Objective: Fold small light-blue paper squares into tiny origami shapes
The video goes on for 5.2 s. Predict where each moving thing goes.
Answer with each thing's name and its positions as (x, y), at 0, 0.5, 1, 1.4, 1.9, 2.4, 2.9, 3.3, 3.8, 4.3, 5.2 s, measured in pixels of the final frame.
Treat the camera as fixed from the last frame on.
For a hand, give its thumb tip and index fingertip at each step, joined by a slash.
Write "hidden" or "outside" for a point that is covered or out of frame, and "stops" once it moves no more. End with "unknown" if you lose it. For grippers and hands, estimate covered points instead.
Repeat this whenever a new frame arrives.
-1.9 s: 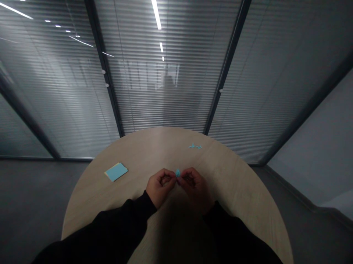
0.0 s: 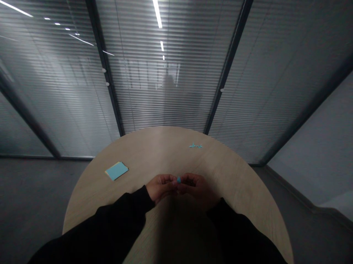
right hand: (177, 187)/(179, 186) (177, 184)/(180, 188) (176, 184)/(177, 185) (176, 185)/(177, 187) (181, 183)/(179, 179) (180, 182)/(179, 178) (179, 184)/(180, 178) (181, 181)/(180, 173) (183, 180)/(181, 178) (183, 180)/(181, 180) (182, 183)/(182, 185)

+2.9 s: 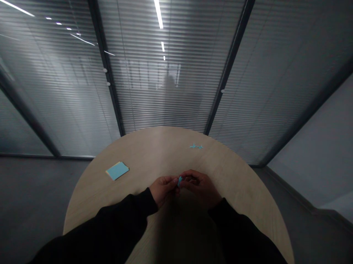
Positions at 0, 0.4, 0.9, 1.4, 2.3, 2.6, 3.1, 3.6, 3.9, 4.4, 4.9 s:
left hand: (179, 180)/(181, 184) (180, 179)/(181, 183) (180, 179)/(181, 181) (181, 180)/(181, 183) (179, 182)/(181, 181) (179, 183)/(180, 182) (180, 181)/(178, 179) stops

